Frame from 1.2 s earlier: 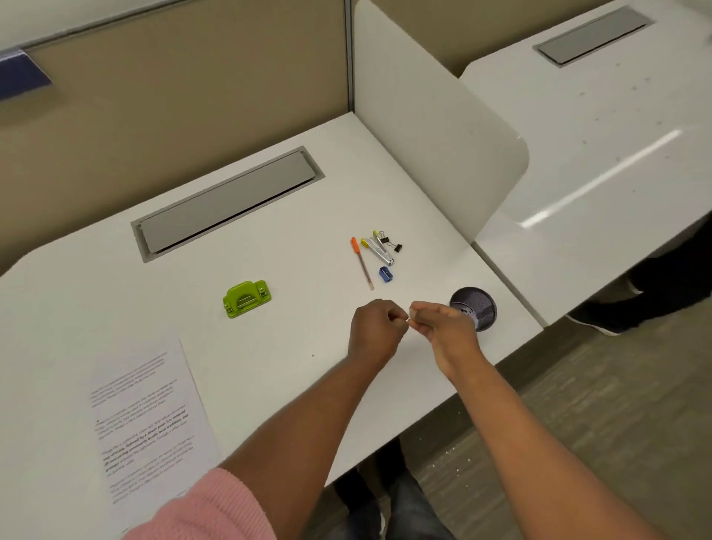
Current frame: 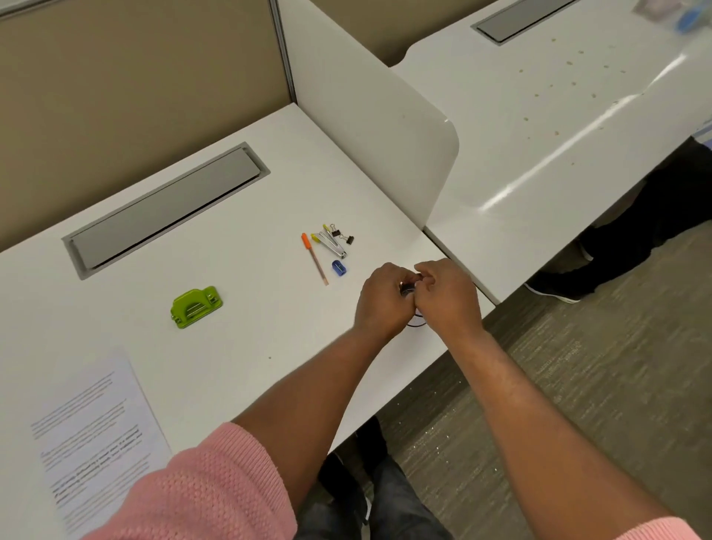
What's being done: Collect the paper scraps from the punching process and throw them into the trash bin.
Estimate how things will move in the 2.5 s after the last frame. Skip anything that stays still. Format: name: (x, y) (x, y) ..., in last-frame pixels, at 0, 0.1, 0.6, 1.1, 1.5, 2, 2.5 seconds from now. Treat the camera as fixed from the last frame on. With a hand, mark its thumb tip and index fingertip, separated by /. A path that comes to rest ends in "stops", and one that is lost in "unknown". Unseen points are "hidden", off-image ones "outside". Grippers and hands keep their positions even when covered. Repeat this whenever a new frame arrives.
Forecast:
tiny white paper scrap: hidden hidden (251, 360) (251, 360) (246, 355) (262, 349) (282, 341)
tiny white paper scrap: hidden hidden (272, 359) (262, 359) (263, 366) (292, 350) (329, 330)
left hand: (412, 293)/(415, 285) (400, 296)/(402, 286) (246, 380)/(235, 368) (236, 371)/(218, 356) (222, 359)/(223, 357) (222, 366)/(221, 368) (274, 344)/(274, 348)
right hand: (422, 285)/(414, 271) (410, 286)/(401, 270) (282, 364)/(282, 353) (267, 361)/(272, 358) (270, 363)/(276, 368) (277, 359)/(283, 365) (325, 329)/(322, 332)

